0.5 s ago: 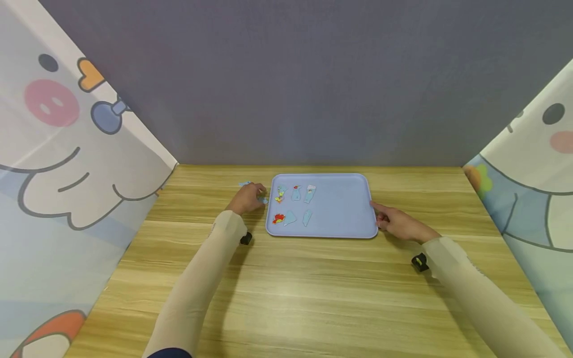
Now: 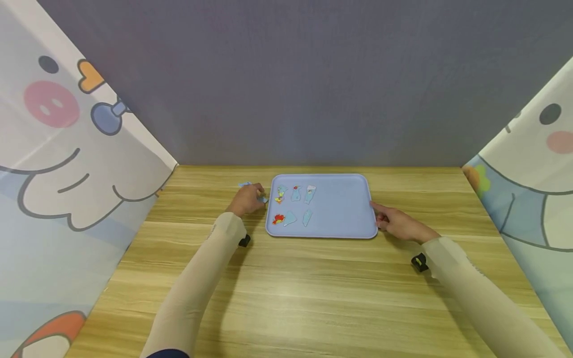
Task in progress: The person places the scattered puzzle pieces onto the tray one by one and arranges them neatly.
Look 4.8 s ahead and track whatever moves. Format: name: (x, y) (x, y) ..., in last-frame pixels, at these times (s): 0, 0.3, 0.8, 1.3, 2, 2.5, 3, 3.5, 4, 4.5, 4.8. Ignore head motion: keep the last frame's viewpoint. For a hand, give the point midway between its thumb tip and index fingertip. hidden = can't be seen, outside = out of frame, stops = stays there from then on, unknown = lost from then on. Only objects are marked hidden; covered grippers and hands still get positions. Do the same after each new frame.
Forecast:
small light blue puzzle piece with green detail: (264, 200) (264, 196) (274, 188) (298, 185) (321, 188) (327, 193) stops
left hand: (261, 200) (263, 195) (278, 191) (303, 188) (324, 191) (324, 194) (323, 193) (308, 184) (272, 179) (246, 185) (242, 185)

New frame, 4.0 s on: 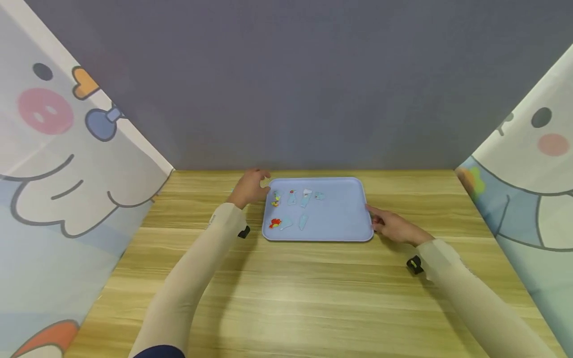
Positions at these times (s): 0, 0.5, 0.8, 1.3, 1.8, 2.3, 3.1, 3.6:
small sky blue puzzle piece: (243, 190) (243, 190) (242, 189) (245, 188) (245, 189) (244, 191) (253, 186) (264, 189)
left hand: (268, 184) (242, 190) (238, 190) (242, 188) (242, 190) (238, 192) (250, 186) (268, 197)

